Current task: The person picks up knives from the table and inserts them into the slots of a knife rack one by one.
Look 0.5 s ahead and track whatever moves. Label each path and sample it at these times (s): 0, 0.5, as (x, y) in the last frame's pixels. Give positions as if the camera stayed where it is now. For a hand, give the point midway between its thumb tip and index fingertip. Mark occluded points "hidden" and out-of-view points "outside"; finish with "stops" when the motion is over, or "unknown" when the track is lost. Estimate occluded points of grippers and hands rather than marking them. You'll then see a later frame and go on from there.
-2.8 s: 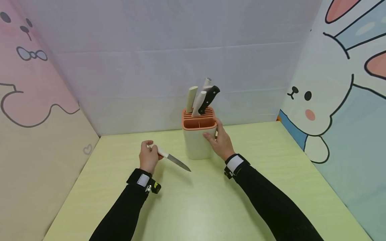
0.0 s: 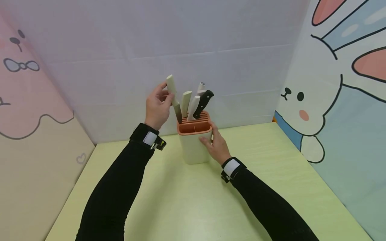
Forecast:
white-handled knife: (176, 102) (182, 110)
left hand: (172, 88) (182, 95)

